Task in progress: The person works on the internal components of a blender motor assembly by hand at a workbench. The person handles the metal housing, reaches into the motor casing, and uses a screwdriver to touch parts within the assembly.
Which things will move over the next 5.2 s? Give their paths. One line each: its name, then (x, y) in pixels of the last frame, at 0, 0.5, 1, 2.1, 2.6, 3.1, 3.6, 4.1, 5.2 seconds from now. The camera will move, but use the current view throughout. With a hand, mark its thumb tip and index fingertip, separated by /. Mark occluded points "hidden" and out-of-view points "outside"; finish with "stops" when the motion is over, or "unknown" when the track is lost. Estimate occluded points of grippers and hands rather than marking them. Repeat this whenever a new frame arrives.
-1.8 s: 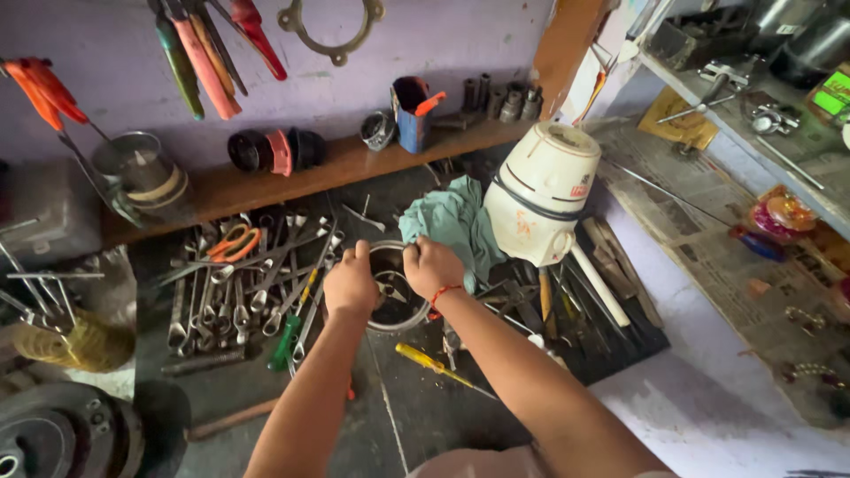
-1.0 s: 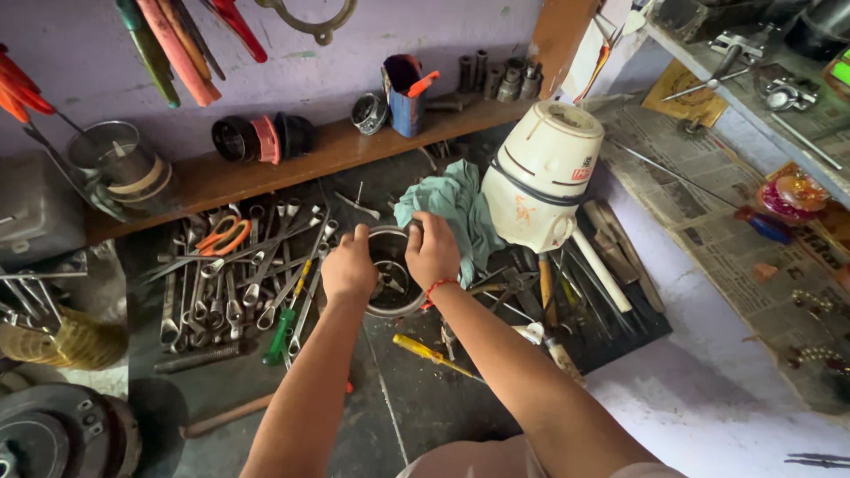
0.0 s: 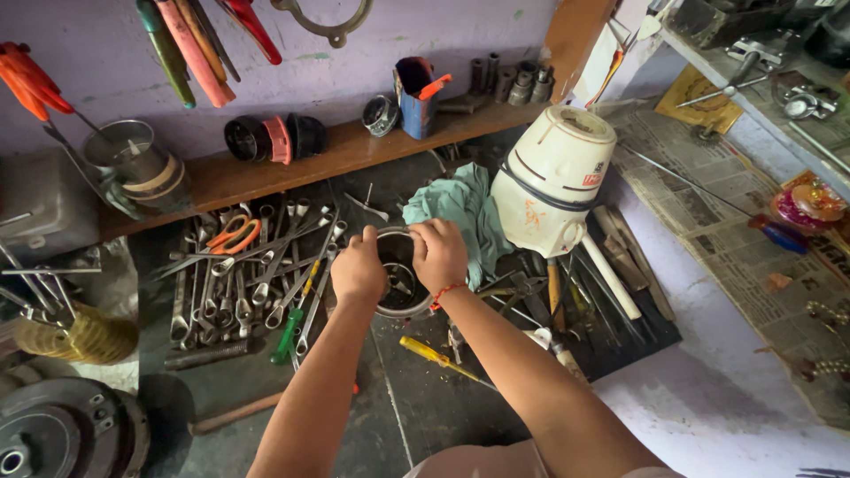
small dark piece of sandpaper: hidden hidden (436, 254) (428, 237) (443, 259) (435, 236) (444, 263) (442, 268) hidden
left hand: (369, 260)/(371, 241) (373, 267)/(370, 242) (371, 275)/(366, 248) (373, 267)/(370, 245) (363, 259)/(362, 243) (363, 255)/(359, 240) (365, 264)/(361, 247) (379, 277)/(366, 245) (373, 261)/(376, 247)
right hand: (415, 232)/(411, 228) (418, 236)/(415, 231) (433, 253)/(433, 247) (421, 235)/(426, 231) (432, 260)/(442, 258) (424, 237)/(433, 233) (437, 268)/(440, 255) (445, 273)/(437, 261) (417, 334)/(431, 311)

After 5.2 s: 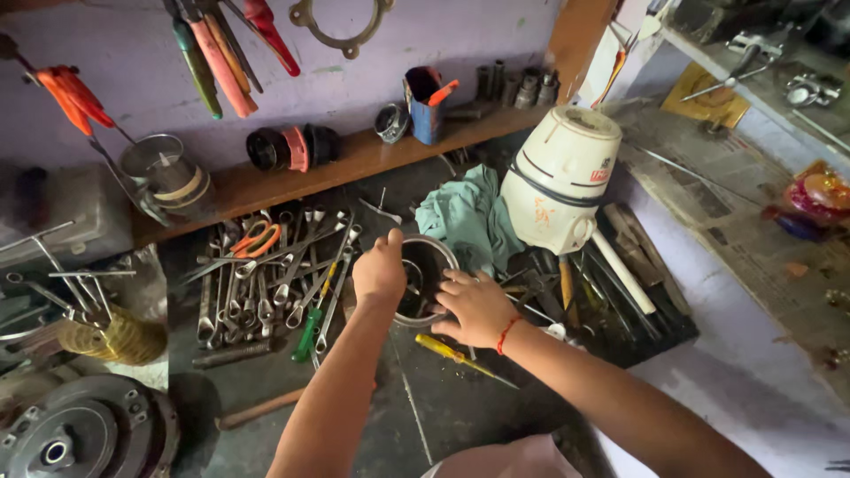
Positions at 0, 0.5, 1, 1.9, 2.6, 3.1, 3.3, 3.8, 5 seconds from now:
steel blender jar: (417, 280) (417, 280) (425, 283) (433, 277) (433, 287) (430, 281) (429, 280) (426, 283) (414, 271)
left hand: (390, 261)/(392, 247) (389, 262)/(394, 245) (400, 257)/(406, 246) (411, 253)/(417, 241) (409, 261)/(417, 251) (402, 256)/(412, 242) (403, 261)/(408, 244) (402, 268)/(403, 249) (391, 263)/(387, 242)
right hand: (433, 329)/(446, 307) (419, 350)/(440, 325) (446, 361)/(438, 322) (418, 368)/(409, 315) (434, 365)/(435, 332) (419, 335)/(428, 316) (420, 325)/(426, 312) (420, 329)/(423, 314) (410, 313)/(407, 301)

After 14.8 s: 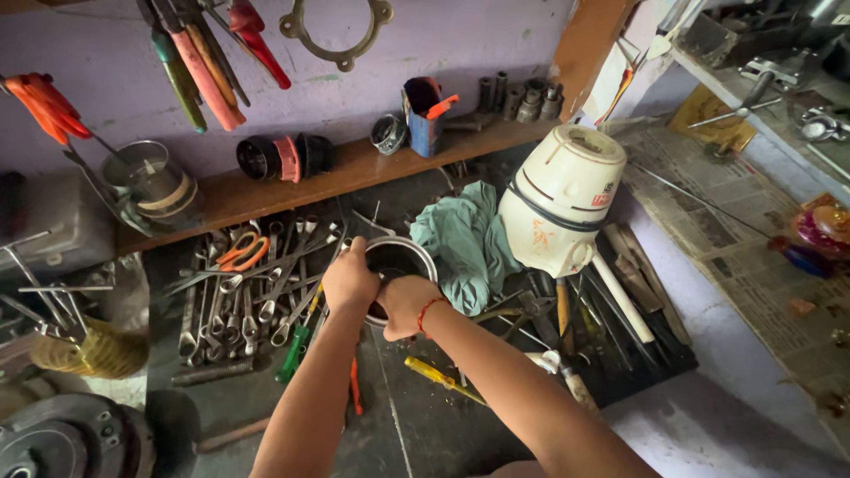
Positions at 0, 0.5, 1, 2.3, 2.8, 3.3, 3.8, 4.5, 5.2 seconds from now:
right hand: (397, 329)/(391, 312) (393, 330)/(387, 310) (392, 332)/(387, 314) (369, 315)/(391, 313) (384, 301)/(383, 301) (381, 301)/(382, 300) (385, 307)/(379, 300) (384, 308)/(373, 307) (384, 306)/(377, 307)

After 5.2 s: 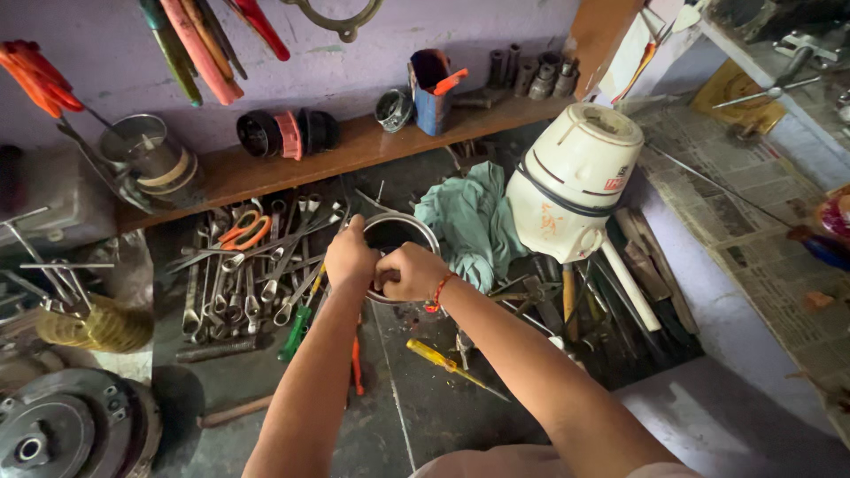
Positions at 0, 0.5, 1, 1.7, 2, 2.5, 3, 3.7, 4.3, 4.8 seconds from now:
small dark piece of sandpaper: (386, 278) (388, 281) (386, 285) (390, 276) (411, 278) (384, 276) (385, 272) (386, 265) (384, 279) (389, 281)
left hand: (369, 249)/(360, 234) (373, 252)/(364, 233) (373, 252)/(365, 234) (368, 257)/(353, 236) (368, 261)/(347, 242) (370, 258)/(350, 241) (364, 252)/(347, 234) (367, 256)/(348, 237) stops
right hand: (387, 283)/(380, 284) (388, 295)/(381, 294) (382, 305)/(374, 291) (380, 294)/(384, 274) (403, 295)/(411, 277) (373, 295)/(387, 279) (377, 293)/(392, 276) (383, 287)/(390, 272) (380, 294)/(383, 286) (385, 296)/(380, 286)

